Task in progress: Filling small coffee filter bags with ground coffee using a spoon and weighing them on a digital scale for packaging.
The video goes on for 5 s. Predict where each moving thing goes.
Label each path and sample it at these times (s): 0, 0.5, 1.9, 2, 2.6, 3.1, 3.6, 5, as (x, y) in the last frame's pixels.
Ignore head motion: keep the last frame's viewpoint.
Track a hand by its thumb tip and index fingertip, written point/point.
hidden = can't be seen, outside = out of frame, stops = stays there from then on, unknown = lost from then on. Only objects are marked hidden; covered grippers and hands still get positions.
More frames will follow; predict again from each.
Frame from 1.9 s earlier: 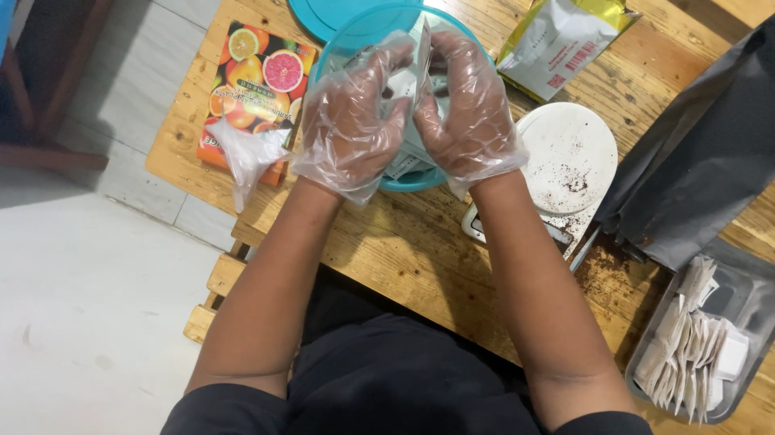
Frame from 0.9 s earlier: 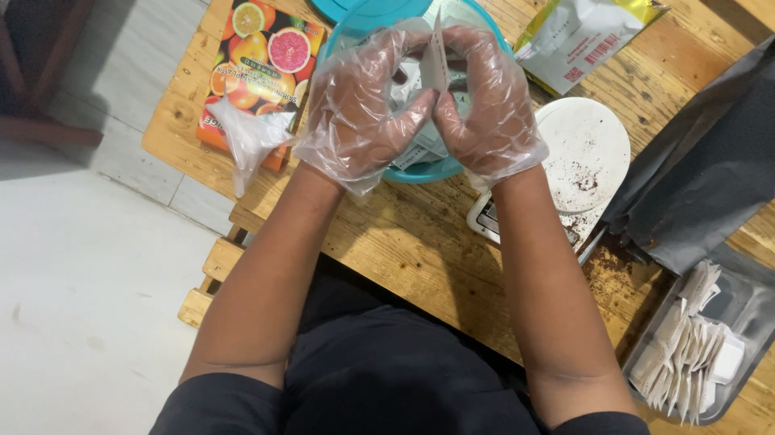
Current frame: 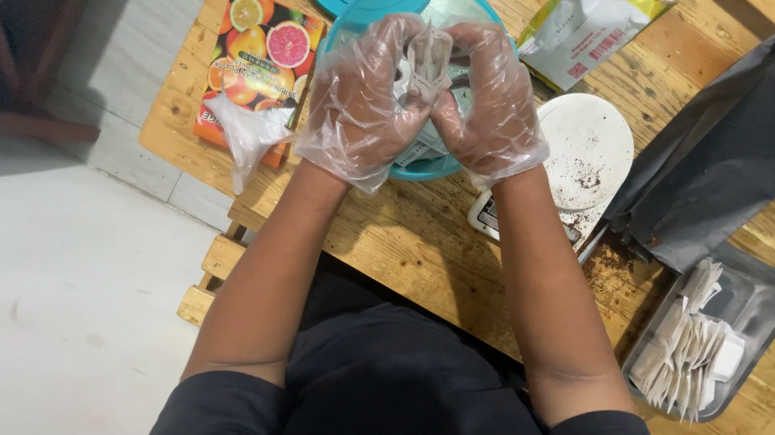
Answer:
white paper coffee filter bag: (429, 63) (426, 61) (432, 63) (433, 65) (430, 65) (437, 64) (498, 83) (629, 264)
left hand: (423, 89)/(401, 20) (409, 82)/(403, 32) (405, 73)/(412, 36) (408, 78)/(387, 18) (403, 68)/(412, 41) (415, 76)/(419, 32) (482, 93)/(488, 56) (602, 258)/(635, 247)
right hand: (446, 88)/(444, 40) (449, 85)/(446, 42) (445, 83)/(448, 27) (445, 83)/(444, 31) (444, 80)/(445, 32) (446, 78)/(452, 30) (499, 100)/(522, 52) (614, 265)/(655, 248)

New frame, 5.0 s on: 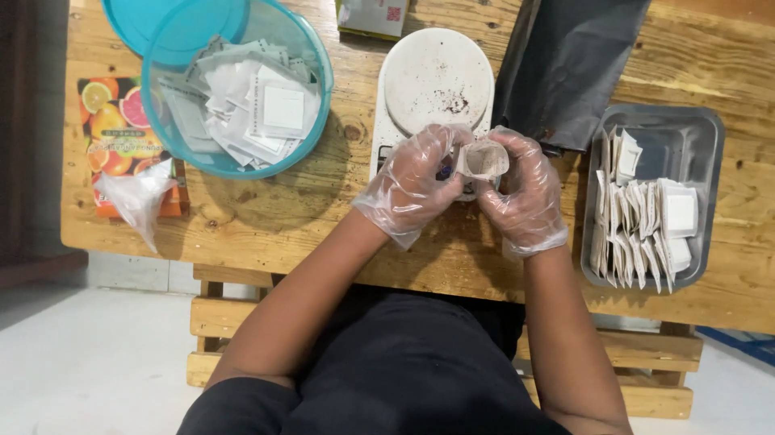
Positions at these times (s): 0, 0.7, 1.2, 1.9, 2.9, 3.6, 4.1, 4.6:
white paper coffee filter bag: (482, 161) (496, 171) (494, 173) (493, 171) (507, 170) (505, 170) (501, 167) (508, 160)
metal spoon: (500, 155) (500, 155) (515, 153) (541, 150) (554, 169) (532, 191) (500, 189) (528, 193)
left hand: (456, 165)/(470, 142) (476, 173)/(489, 155) (472, 181)/(487, 159) (477, 176)/(486, 154) (493, 172)/(502, 151) (489, 176)/(498, 154) (492, 168)/(496, 156) (489, 165)/(496, 144)
right hand: (478, 168)/(497, 135) (509, 172)/(521, 168) (492, 176)/(504, 180) (543, 170)/(543, 166) (549, 198)/(549, 196) (531, 216)/(532, 213) (503, 195)/(501, 194) (536, 221)/(529, 213)

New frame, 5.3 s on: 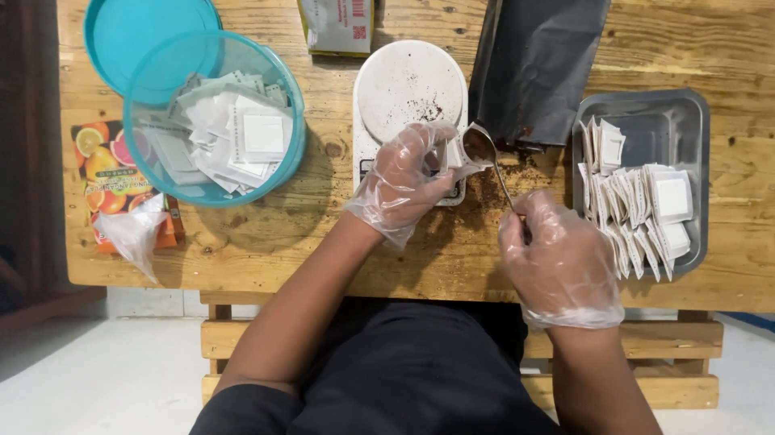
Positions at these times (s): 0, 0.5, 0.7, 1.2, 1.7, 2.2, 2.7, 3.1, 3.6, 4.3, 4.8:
white paper coffee filter bag: (466, 150) (457, 144) (459, 147) (462, 152) (458, 150) (460, 148) (465, 150) (468, 153) (471, 151) (479, 159) (481, 150)
metal spoon: (501, 182) (547, 185) (534, 194) (537, 150) (510, 144) (493, 152) (514, 175) (534, 183) (511, 180) (539, 168) (523, 159)
right hand: (514, 213)/(521, 215) (565, 223)/(558, 226) (541, 222)/(539, 223) (534, 165)/(537, 162) (516, 155)/(512, 158) (499, 165)/(495, 164) (530, 198)/(524, 195) (559, 202)/(555, 214) (540, 214)/(530, 213) (546, 198)/(541, 193) (515, 181)/(519, 172)

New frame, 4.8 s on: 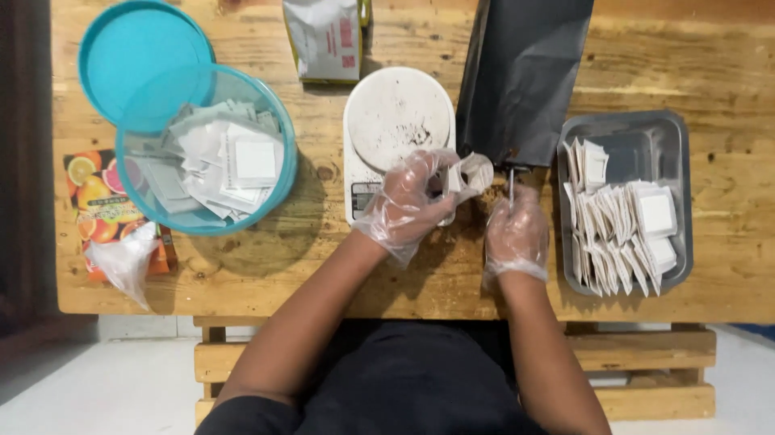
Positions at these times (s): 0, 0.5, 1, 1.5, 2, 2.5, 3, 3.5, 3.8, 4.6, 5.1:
white paper coffee filter bag: (470, 175) (471, 177) (471, 179) (471, 181) (469, 182) (469, 182) (469, 182) (472, 179) (475, 180) (470, 194) (462, 190)
metal spoon: (511, 181) (511, 171) hidden hidden hidden hidden hidden hidden hidden (507, 185) (514, 215)
left hand: (452, 189)/(455, 158) (453, 191)/(460, 160) (452, 190)/(460, 157) (451, 190)/(458, 151) (449, 193)/(458, 156) (453, 197)/(458, 163) (453, 196)/(458, 163) (451, 195)/(461, 161) (455, 194)/(465, 161) (453, 209)/(459, 178) (446, 202)/(449, 176)
right hand: (504, 203)/(508, 194) (506, 189)/(510, 176) (481, 187)/(507, 164) (477, 179)/(503, 167) (488, 176)/(505, 159) (508, 168)/(508, 178) (496, 165)/(501, 175) (491, 164)/(492, 172) (502, 161)/(497, 166) (522, 208)/(508, 197) (533, 247)/(515, 232)

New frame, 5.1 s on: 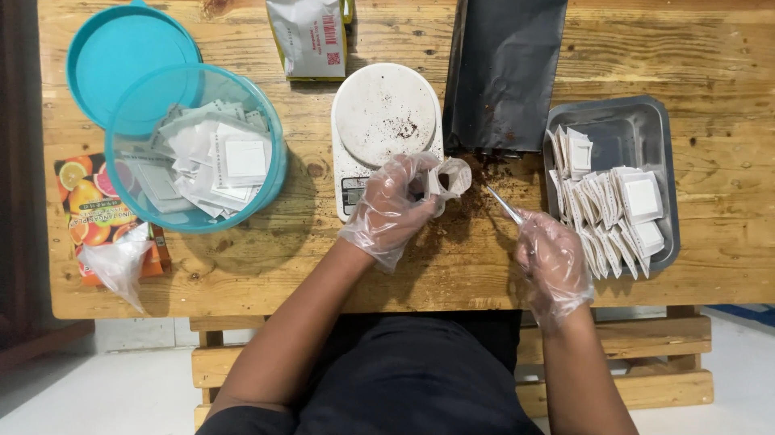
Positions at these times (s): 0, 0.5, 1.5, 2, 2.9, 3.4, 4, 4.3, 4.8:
white paper coffee filter bag: (449, 179) (445, 165) (459, 163) (449, 163) (463, 173) (441, 172) (386, 129) (380, 123) (376, 123)
metal spoon: (503, 203) (514, 188) (504, 187) (534, 190) hidden hidden hidden hidden hidden
left hand: (434, 190)/(437, 165) (431, 182)/(433, 149) (441, 178)/(449, 161) (438, 182)/(436, 154) (444, 178)/(453, 146) (430, 182)/(434, 192) (370, 133)/(365, 129) (356, 119)/(351, 110) (349, 138)/(347, 128)
right hand: (522, 234)/(505, 220) (556, 222)/(536, 209) (530, 203)/(525, 196) (579, 212)/(569, 207) (463, 193)/(472, 170) (443, 186)/(450, 173) (403, 135)/(410, 131) (404, 119)/(404, 117) (414, 129)/(414, 127)

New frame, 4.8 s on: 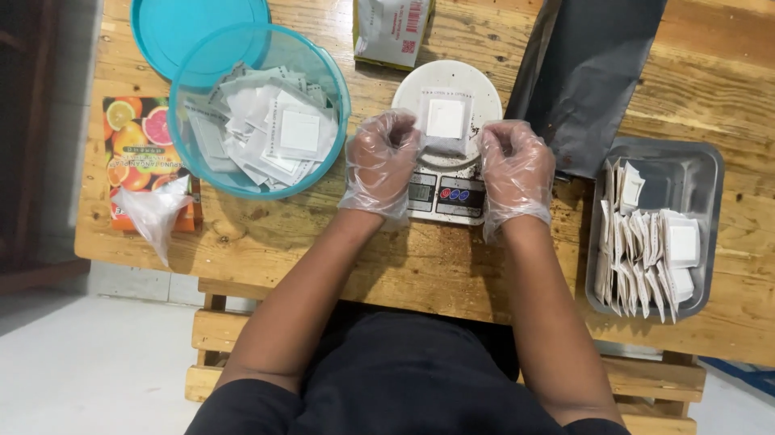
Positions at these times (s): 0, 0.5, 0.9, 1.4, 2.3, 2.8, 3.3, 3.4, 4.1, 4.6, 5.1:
white paper coffee filter bag: (444, 121) (444, 121) (444, 121) (447, 114) (476, 129) (582, 186) (664, 237) (683, 233) (686, 192) (672, 186) (666, 186)
left hand: (416, 130)/(416, 120) (416, 138)/(415, 127) (421, 129)/(415, 115) (430, 106)/(419, 89) (462, 109)/(464, 111) (572, 168)/(580, 164) (671, 222)/(674, 218) (690, 215)/(697, 210) (676, 171)/(676, 171) (654, 160)/(650, 166) (642, 177)/(637, 182)
right hand: (483, 134)/(483, 132) (483, 138)/(482, 135) (477, 127)/(481, 124) (468, 111)/(471, 108) (498, 130)/(498, 123) (599, 187)/(604, 178) (675, 238)/(682, 232) (689, 232)/(697, 229) (669, 220)/(671, 213) (670, 215)/(666, 204) (667, 216)/(660, 192)

